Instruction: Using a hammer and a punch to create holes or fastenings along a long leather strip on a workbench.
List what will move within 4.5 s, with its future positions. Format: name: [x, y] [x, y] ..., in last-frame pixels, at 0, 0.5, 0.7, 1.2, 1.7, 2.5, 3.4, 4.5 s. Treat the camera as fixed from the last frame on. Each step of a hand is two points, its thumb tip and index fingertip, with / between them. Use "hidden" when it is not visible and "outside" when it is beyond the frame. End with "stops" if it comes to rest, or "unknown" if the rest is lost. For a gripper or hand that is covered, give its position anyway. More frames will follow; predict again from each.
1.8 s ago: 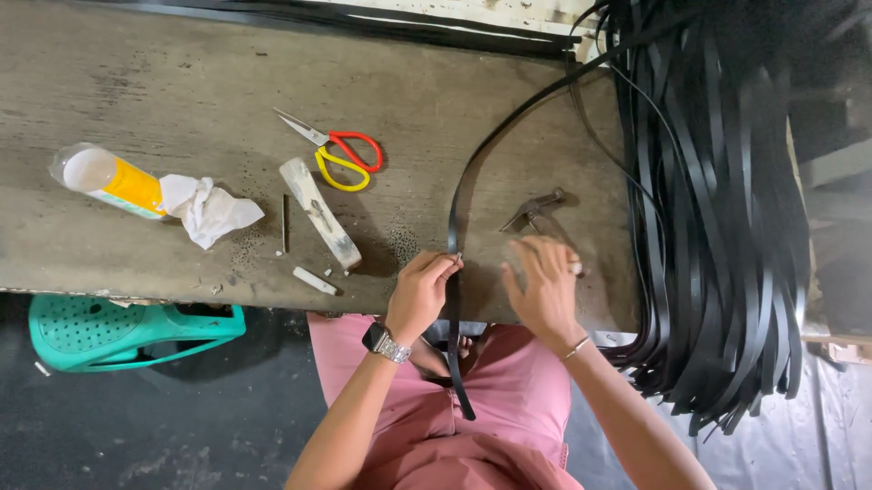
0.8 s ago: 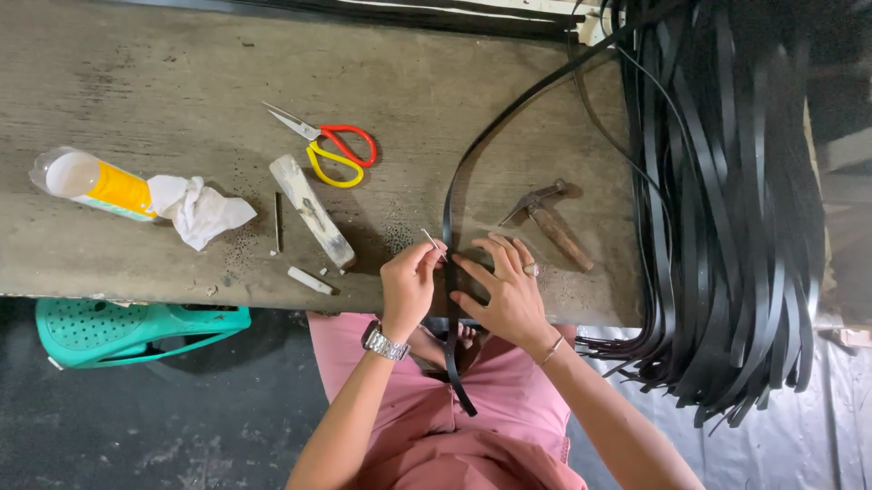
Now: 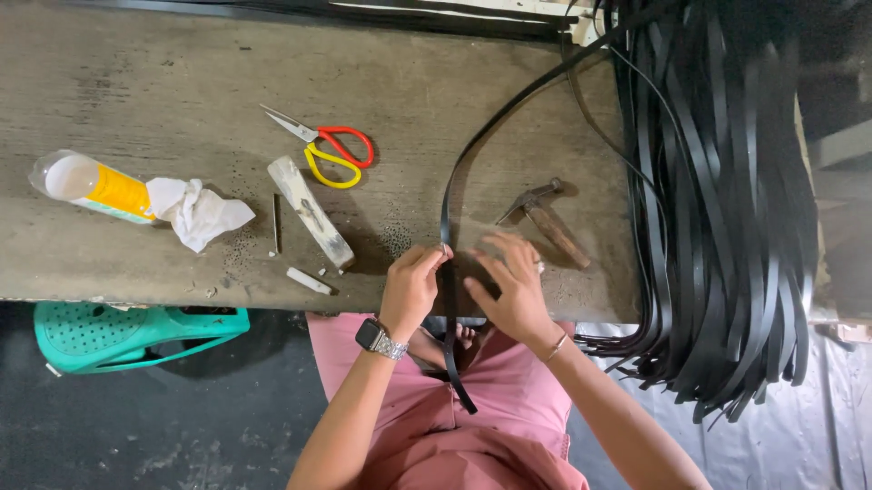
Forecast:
wooden-handled hammer: [548, 222] [538, 222] [511, 247] [498, 253] [543, 218] [542, 227] [542, 227] [515, 232]
thin silver metal punch: [444, 250] [447, 251] [449, 253] [450, 253] [451, 252] [424, 237] [437, 240] [447, 249]
left hand: [437, 255]/[452, 257] [442, 257]/[449, 258] [441, 256]/[451, 260] [440, 258]/[453, 260] [443, 257]/[454, 261] [426, 241]/[435, 244] [439, 247]/[447, 251] [444, 253]/[451, 255]
right hand: [466, 277]/[468, 252] [539, 247]/[556, 260] [514, 279]/[527, 276] [501, 282]/[523, 288] [548, 241]/[560, 221] [445, 294]/[449, 259] [447, 297]/[449, 257] [517, 260]/[531, 261]

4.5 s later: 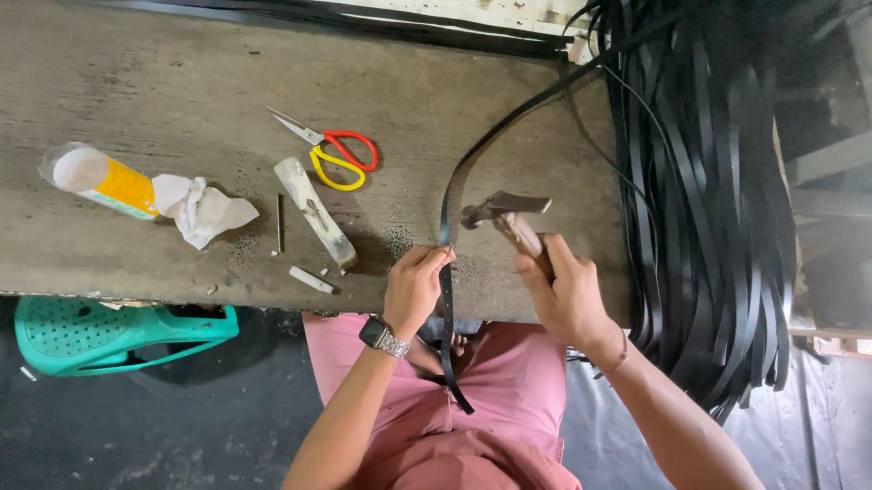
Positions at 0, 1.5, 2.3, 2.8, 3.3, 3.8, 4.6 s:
wooden-handled hammer: [519, 233] [536, 224] stops
thin silver metal punch: [450, 250] [447, 250] [429, 328] [416, 322] [417, 326] [445, 324] [427, 269]
long black leather strip: [488, 135] [485, 139] [481, 142] [471, 150] [463, 150] [463, 148] [470, 134]
left hand: [446, 254]/[453, 256] [446, 255]/[453, 257] [433, 335]/[442, 339] [422, 330]/[433, 324] [417, 332]/[428, 327] [451, 333]/[456, 339] [433, 273]/[441, 265]
right hand: [520, 259]/[533, 262] [442, 286]/[452, 251] [441, 286]/[461, 239] [432, 299]/[437, 250] [440, 325]/[445, 268] [470, 303]/[457, 294] [461, 293]/[459, 282]

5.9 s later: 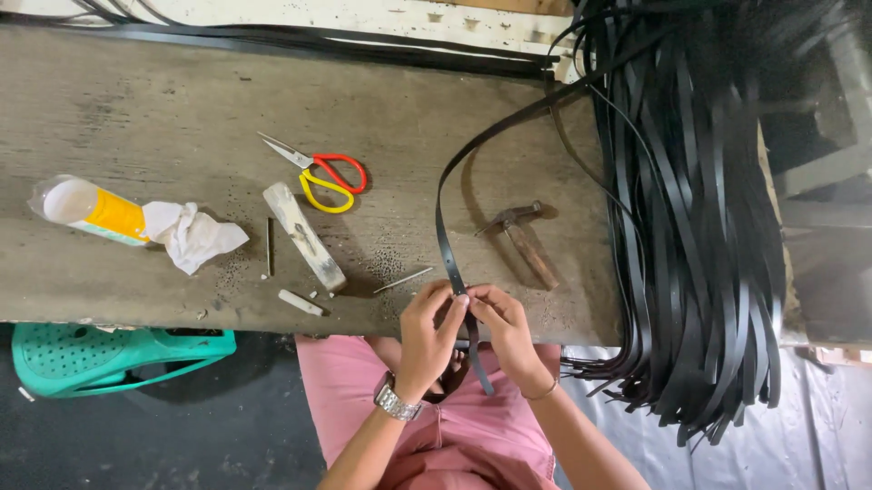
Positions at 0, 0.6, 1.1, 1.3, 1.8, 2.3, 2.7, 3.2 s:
long black leather strip: [473, 143] [327, 208] [393, 180] [410, 141] [365, 108] [423, 48] [314, 56] [281, 32]
left hand: [463, 294]/[465, 293] [473, 314]/[461, 340] [483, 311]/[481, 330] [481, 297]/[484, 302] [462, 295]/[466, 296] [464, 298]/[467, 298] [468, 301]/[467, 299] [474, 300]/[474, 298]
right hand: [472, 295]/[462, 297] [334, 221]/[356, 246] [449, 199]/[441, 204] [474, 166]/[471, 168] [424, 125]/[417, 136] [470, 70]/[468, 82] [369, 67]/[365, 74] [476, 158]/[487, 149]

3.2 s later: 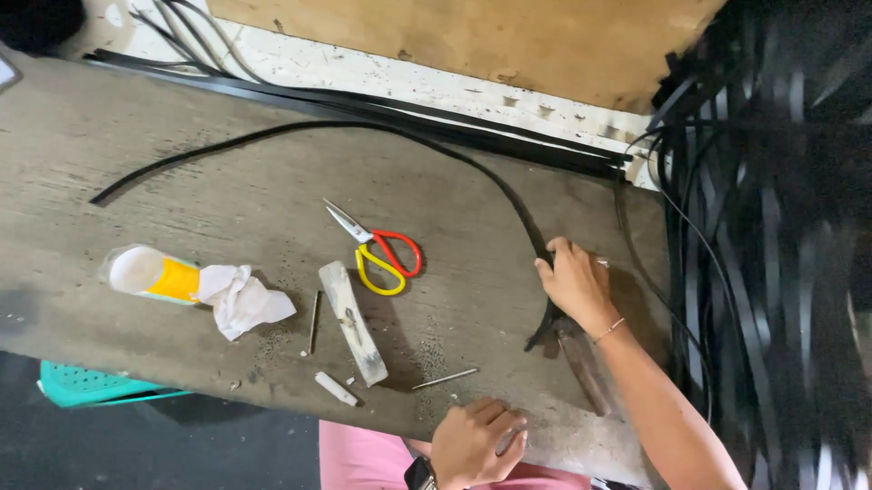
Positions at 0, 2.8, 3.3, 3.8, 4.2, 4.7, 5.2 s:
long black leather strip: [368, 125] [363, 97] [393, 83] [391, 90] stops
long black leather strip: hidden hidden hidden [655, 167] [655, 167] [655, 167] [648, 193]
right hand: [537, 259]/[549, 249] [263, 85]/[267, 60] [527, 117]/[530, 111] [527, 215]/[523, 204] [713, 407]/[721, 392] [744, 423]/[739, 419] [735, 432]/[741, 414]

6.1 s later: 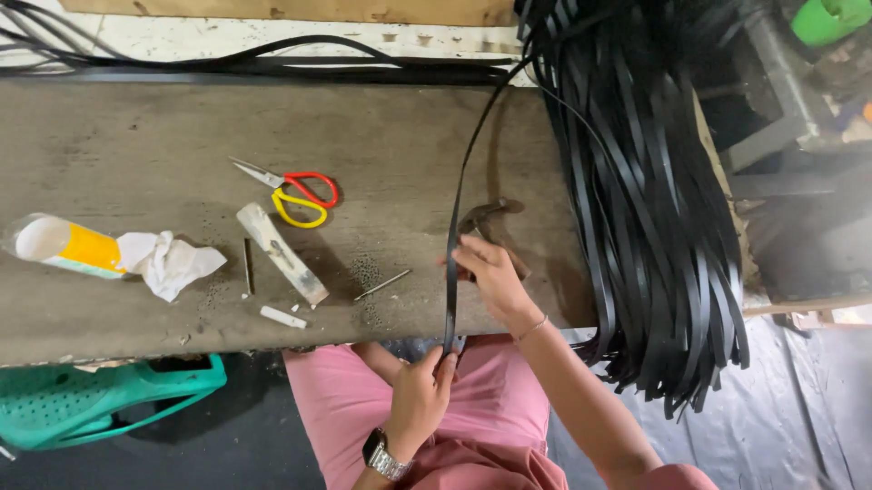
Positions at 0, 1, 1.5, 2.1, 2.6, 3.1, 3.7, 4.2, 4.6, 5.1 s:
thin silver metal punch: [383, 284] [383, 284] [380, 287] [385, 289] [402, 280] [406, 279] [407, 279] [411, 279] [417, 282] [423, 285]
long black leather strip: [495, 95] [426, 101] [430, 100] [431, 99] [419, 95] [419, 92] [415, 96] [418, 95] [417, 97] [407, 102]
left hand: [454, 356]/[453, 368] [421, 335]/[420, 328] [413, 329]/[423, 320] [381, 295]/[381, 290] [398, 276]/[404, 277] [401, 276]/[407, 274] [403, 275]/[408, 273] [409, 277]/[414, 278] [421, 285]/[425, 287] [424, 292]/[424, 296]
right hand: [454, 250]/[447, 240] [424, 287]/[420, 257] [400, 277]/[402, 274] [410, 305]/[407, 270] [420, 317]/[421, 270] [416, 323]/[419, 267] [416, 322]/[419, 267] [415, 323]/[418, 266] [420, 323]/[420, 267] [417, 325]/[415, 275]

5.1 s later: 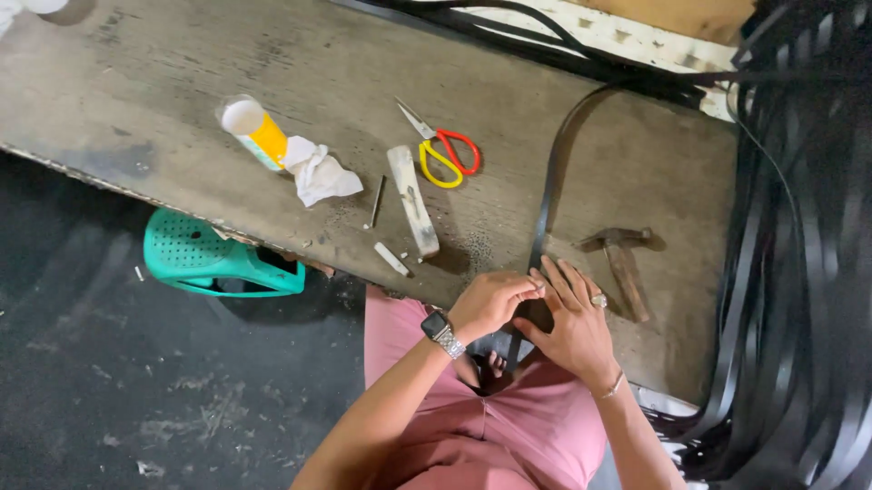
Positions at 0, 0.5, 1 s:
long black leather strip: [593, 95] [582, 99] [577, 108]

